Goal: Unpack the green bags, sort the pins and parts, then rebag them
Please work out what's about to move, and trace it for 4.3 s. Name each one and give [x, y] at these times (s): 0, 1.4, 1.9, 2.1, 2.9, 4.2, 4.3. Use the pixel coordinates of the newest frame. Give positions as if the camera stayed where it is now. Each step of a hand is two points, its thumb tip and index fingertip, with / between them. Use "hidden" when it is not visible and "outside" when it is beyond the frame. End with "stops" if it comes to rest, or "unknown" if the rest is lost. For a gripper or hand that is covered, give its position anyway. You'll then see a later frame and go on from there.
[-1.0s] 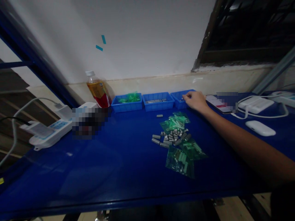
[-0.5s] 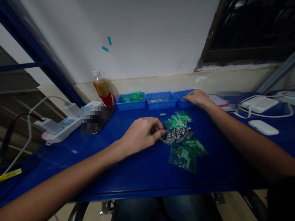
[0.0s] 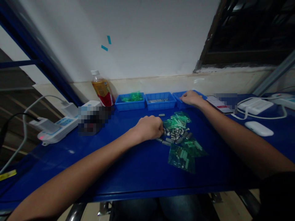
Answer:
small silver metal piece: hidden [163, 115] [164, 114] [178, 101] hidden hidden hidden
left hand: [162, 133]/[162, 133] [164, 118]/[163, 114] [164, 118]/[165, 121] [164, 127]/[172, 126] [160, 113]/[159, 113] [161, 113]/[162, 121] [161, 113]/[162, 121]

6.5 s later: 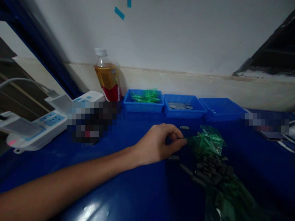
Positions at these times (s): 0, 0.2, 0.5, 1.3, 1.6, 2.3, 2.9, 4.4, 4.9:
small silver metal piece: [186, 139] [194, 147] [192, 149] [188, 147] [189, 149] [212, 108] hidden hidden hidden
long silver metal pin: [174, 158] hidden hidden hidden hidden [173, 157] [184, 148] [190, 164] [195, 166]
left hand: [186, 143]/[183, 141] [195, 146]/[191, 150] [191, 146]/[191, 153] [187, 149]/[187, 153] [187, 148]/[186, 154] [175, 165]/[183, 157] [183, 149]/[184, 150] [191, 166]/[189, 165] unknown

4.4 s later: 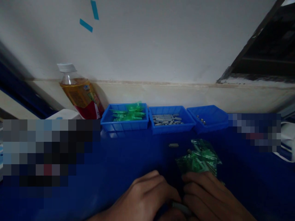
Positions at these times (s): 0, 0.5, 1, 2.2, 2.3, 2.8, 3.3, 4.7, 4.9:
long silver metal pin: [181, 207] [187, 210] [187, 213] [193, 195] [193, 193] [192, 190] [196, 160] [157, 116] hidden
long silver metal pin: hidden hidden hidden [179, 214] [181, 219] [176, 207] [183, 215] [174, 203] [170, 193]

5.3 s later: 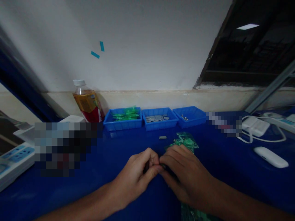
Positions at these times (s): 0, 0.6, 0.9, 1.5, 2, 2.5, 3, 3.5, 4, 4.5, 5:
long silver metal pin: [161, 166] [163, 161] [164, 163] [163, 165] [162, 162] [165, 162] [162, 160] [168, 120] [153, 118] hidden hidden
long silver metal pin: [175, 187] [175, 187] [175, 187] [175, 187] [175, 187] [175, 187] [175, 187] [175, 187] [175, 187] [169, 169] [162, 156]
left hand: [161, 165]/[158, 170] [160, 163]/[161, 164] [161, 165]/[161, 162] [160, 164]/[159, 166] [160, 163]/[159, 165] [161, 164]/[162, 162] [159, 163]/[160, 162] [171, 185]/[175, 162] [171, 194]/[171, 184] [165, 171]/[163, 169] [158, 153]/[157, 160]
right hand: [164, 171]/[163, 172] [164, 169]/[163, 163] [167, 168]/[163, 166] [166, 169]/[163, 165] [164, 170]/[163, 164] [166, 169]/[165, 165] [164, 166]/[163, 162] [168, 123]/[168, 123] [154, 117]/[156, 117] [157, 114]/[157, 115] [166, 164]/[163, 155]

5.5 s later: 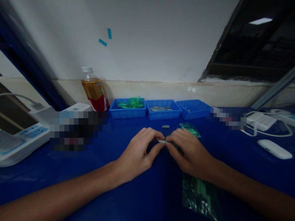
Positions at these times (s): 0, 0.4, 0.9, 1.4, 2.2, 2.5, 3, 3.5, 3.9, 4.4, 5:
long silver metal pin: [163, 142] [166, 143] [164, 141] [164, 142] [167, 105] [160, 108] hidden hidden hidden hidden hidden
long silver metal pin: hidden hidden hidden hidden hidden [175, 168] [163, 141] [162, 137] [164, 140] stops
left hand: [162, 144]/[164, 141] [163, 139]/[162, 141] [164, 143]/[162, 143] [163, 147]/[164, 141] [172, 169]/[184, 154] [173, 176]/[178, 169] [163, 140]/[160, 143] [163, 141]/[163, 136] [163, 139]/[163, 144] [162, 139]/[161, 143] [160, 138]/[159, 142]
right hand: [167, 144]/[166, 146] [166, 146]/[167, 145] [167, 147]/[166, 143] [168, 144]/[167, 147] [168, 105]/[170, 107] [162, 109]/[163, 109] [166, 129]/[164, 126] [167, 140]/[166, 141] [167, 143]/[166, 141] [166, 143]/[163, 141] [164, 143]/[163, 142]

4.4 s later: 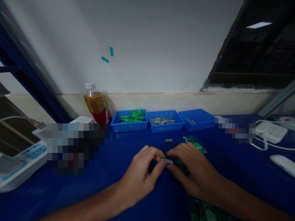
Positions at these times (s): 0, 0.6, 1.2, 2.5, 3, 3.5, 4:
long silver metal pin: [167, 161] [168, 161] [170, 117] hidden hidden hidden hidden
left hand: [166, 161]/[166, 164] [165, 160]/[163, 163] [180, 200]/[187, 172] [178, 161]/[173, 165] [179, 169]/[180, 161] [174, 158]/[175, 167] [175, 161]/[176, 160]
right hand: [171, 165]/[168, 161] [168, 166]/[167, 163] [171, 119]/[172, 121] [179, 171]/[178, 162] [181, 163]/[179, 167] [181, 168]/[179, 165] [181, 164]/[181, 163]

